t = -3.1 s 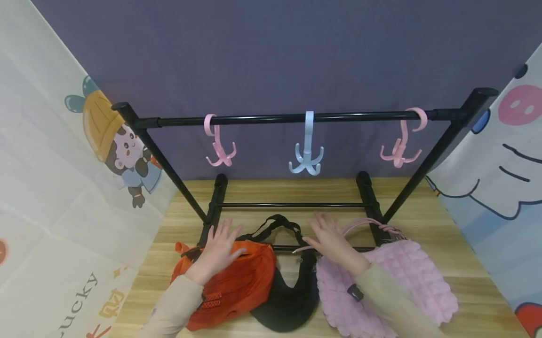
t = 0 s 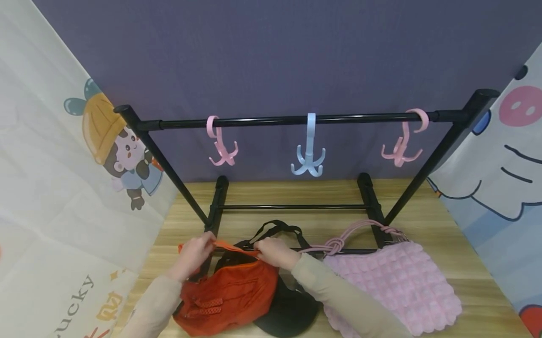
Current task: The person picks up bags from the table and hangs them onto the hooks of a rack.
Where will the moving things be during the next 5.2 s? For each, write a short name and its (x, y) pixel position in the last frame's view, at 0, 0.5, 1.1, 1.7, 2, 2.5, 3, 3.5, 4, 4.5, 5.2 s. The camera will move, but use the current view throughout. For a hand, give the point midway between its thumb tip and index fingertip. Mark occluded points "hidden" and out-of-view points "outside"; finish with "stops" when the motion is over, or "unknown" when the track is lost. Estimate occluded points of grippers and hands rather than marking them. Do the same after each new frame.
orange waist bag: (228, 296) (228, 295) (228, 289) (234, 265) (236, 255) (238, 234) (239, 221) (237, 214) stops
left hand: (215, 246) (211, 241) (209, 236) (203, 229) (200, 220) (198, 192) (197, 171) (198, 155) (201, 152) (203, 155) (203, 157)
right hand: (258, 258) (252, 249) (248, 241) (244, 232) (244, 217) (245, 187) (244, 163) (241, 150) stops

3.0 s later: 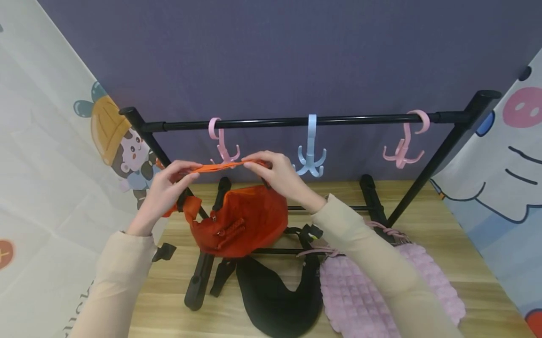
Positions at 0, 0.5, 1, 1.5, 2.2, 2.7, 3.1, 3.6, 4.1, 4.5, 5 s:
orange waist bag: (240, 222) (238, 215) (236, 211) (237, 211) (236, 212) (235, 212) (237, 210) (240, 208) stops
left hand: (199, 171) (200, 156) (203, 153) (205, 156) (205, 158) (204, 160) (208, 162) (212, 164) (212, 165) (207, 171) (215, 197)
right hand: (245, 163) (242, 151) (243, 151) (244, 153) (243, 155) (240, 158) (240, 158) (244, 159) (247, 161) (250, 169) (265, 191)

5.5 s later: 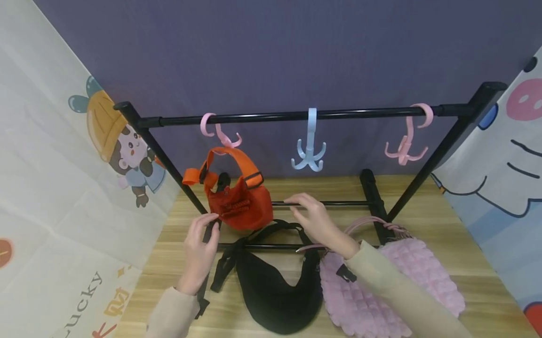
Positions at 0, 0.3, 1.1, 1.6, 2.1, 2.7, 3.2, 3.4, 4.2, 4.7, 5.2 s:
black crescent bag: (281, 304) (281, 304) (281, 304) (281, 304) (282, 306) (282, 307) (283, 308) (283, 308) (281, 308) (278, 302) (279, 289)
left hand: (218, 222) (226, 237) (241, 250) (243, 256) (240, 265) (240, 269) (239, 255) (241, 252) (234, 254) (237, 250) (238, 247)
right hand: (289, 206) (298, 216) (310, 240) (307, 245) (305, 249) (302, 246) (304, 242) (304, 241) (303, 235) (305, 230) (314, 221)

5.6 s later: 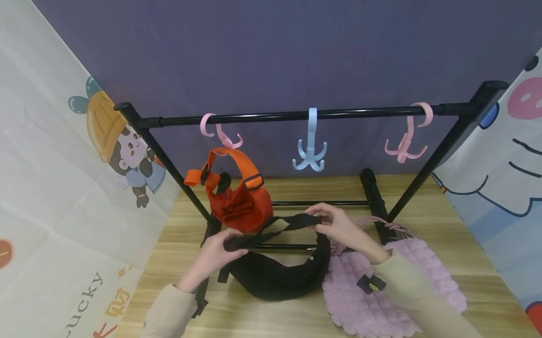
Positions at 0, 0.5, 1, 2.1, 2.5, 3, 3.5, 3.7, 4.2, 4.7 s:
black crescent bag: (280, 281) (285, 275) (289, 272) (296, 257) (301, 249) (309, 237) (312, 224) (312, 218) (310, 213) (308, 212)
left hand: (246, 246) (253, 250) (280, 232) (283, 224) (291, 213) (294, 196) (295, 174) (294, 166) (291, 155) (291, 158)
right hand: (313, 221) (308, 226) (303, 227) (313, 216) (321, 202) (330, 186) (333, 164) (332, 158) (328, 153) (326, 157)

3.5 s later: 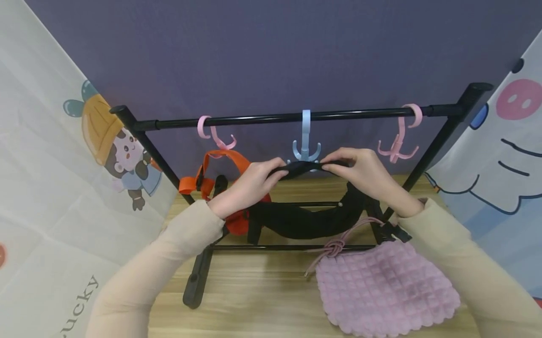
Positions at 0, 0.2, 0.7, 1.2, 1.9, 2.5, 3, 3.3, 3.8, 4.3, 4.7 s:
black crescent bag: (307, 223) (306, 217) (305, 213) (303, 212) (301, 215) (300, 217) (300, 217) (301, 215) (303, 212) (298, 214) (298, 214)
left hand: (290, 174) (289, 167) (286, 156) (286, 158) (285, 164) (289, 170) (290, 175) (289, 172) (287, 181) (313, 214) (328, 232)
right hand: (327, 164) (326, 158) (322, 154) (320, 158) (320, 160) (322, 164) (322, 166) (325, 166) (337, 169) (348, 184) (362, 196)

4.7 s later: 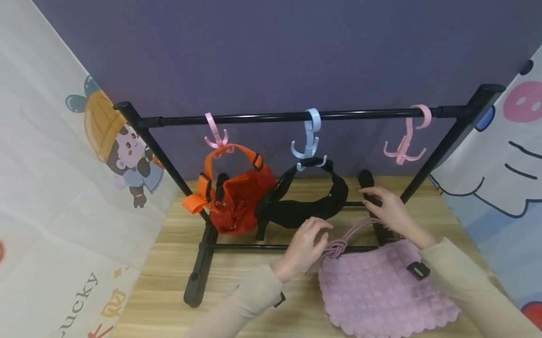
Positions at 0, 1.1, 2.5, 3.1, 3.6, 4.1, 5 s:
left hand: (333, 233) (336, 250) (345, 250) (342, 252) (342, 247) (344, 247) (351, 243)
right hand: (367, 196) (388, 220) (389, 232) (388, 234) (390, 236) (393, 234) (407, 220)

